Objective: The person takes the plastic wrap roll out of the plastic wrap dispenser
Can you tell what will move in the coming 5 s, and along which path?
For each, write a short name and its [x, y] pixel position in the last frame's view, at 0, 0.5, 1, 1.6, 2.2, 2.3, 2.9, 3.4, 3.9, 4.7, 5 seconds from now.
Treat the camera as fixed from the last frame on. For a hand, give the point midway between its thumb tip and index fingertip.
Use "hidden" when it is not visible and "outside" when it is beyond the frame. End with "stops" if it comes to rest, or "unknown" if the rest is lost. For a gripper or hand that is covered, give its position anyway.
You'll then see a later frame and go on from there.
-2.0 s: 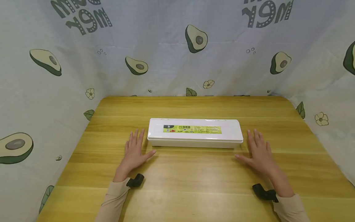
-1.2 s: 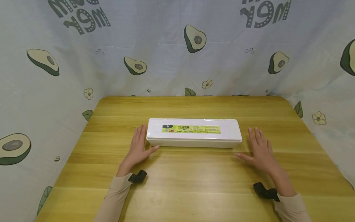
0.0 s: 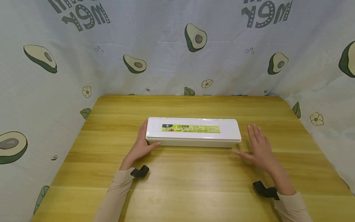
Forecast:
right hand: [250, 140] [250, 137] [247, 134] [241, 130] [234, 129] [232, 129] [225, 128] [219, 128] [216, 128] [209, 128] [207, 128]

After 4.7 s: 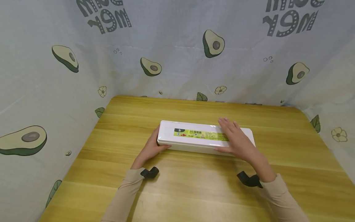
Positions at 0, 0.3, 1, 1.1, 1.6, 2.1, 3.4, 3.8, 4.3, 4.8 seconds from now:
white dispenser lid with green label: [206, 134] [206, 134] [206, 134] [206, 134] [206, 134] [206, 134] [208, 133] [213, 134] [219, 134] [227, 134]
right hand: [223, 135] [221, 135] [217, 134] [215, 134] [210, 135] [204, 137] [202, 135] [206, 136] [212, 135] [221, 135]

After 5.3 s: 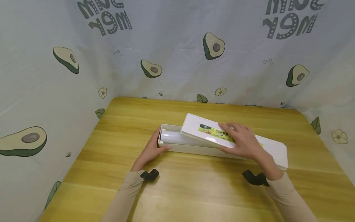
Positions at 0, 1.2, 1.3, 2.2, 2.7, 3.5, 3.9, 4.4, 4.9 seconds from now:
white dispenser lid with green label: [234, 138] [254, 141] [255, 141] [266, 141] [272, 142] [284, 145] [291, 147] [295, 149] [299, 151]
right hand: [227, 137] [248, 138] [249, 137] [260, 135] [266, 135] [278, 137] [285, 138] [289, 138] [294, 139]

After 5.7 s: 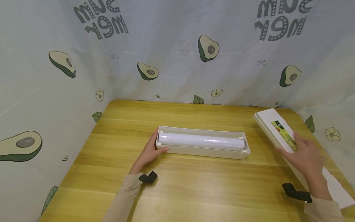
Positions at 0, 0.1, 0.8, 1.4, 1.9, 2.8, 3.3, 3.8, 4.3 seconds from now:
white dispenser lid with green label: [298, 151] [299, 151] [306, 154] [313, 156] [316, 159] [323, 163] stops
right hand: [296, 139] [297, 140] [305, 142] [312, 144] [317, 147] [326, 155] [327, 157] [327, 157] [326, 152]

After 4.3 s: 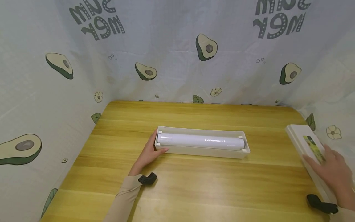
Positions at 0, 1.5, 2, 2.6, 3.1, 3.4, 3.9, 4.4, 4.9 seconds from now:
right hand: [327, 150] [303, 142] [295, 139] [282, 137] [275, 135] [272, 134] [268, 134] [259, 133] [250, 133]

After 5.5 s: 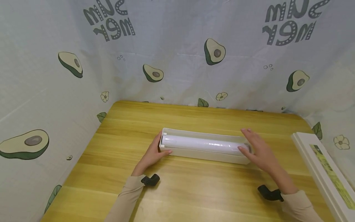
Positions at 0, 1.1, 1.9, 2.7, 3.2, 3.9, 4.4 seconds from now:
plastic wrap roll: [205, 145] [205, 145] [205, 145] [205, 144] [204, 144] [207, 137] [212, 136]
right hand: [247, 139] [241, 144] [230, 144] [226, 146] [227, 146] [232, 142] [238, 142]

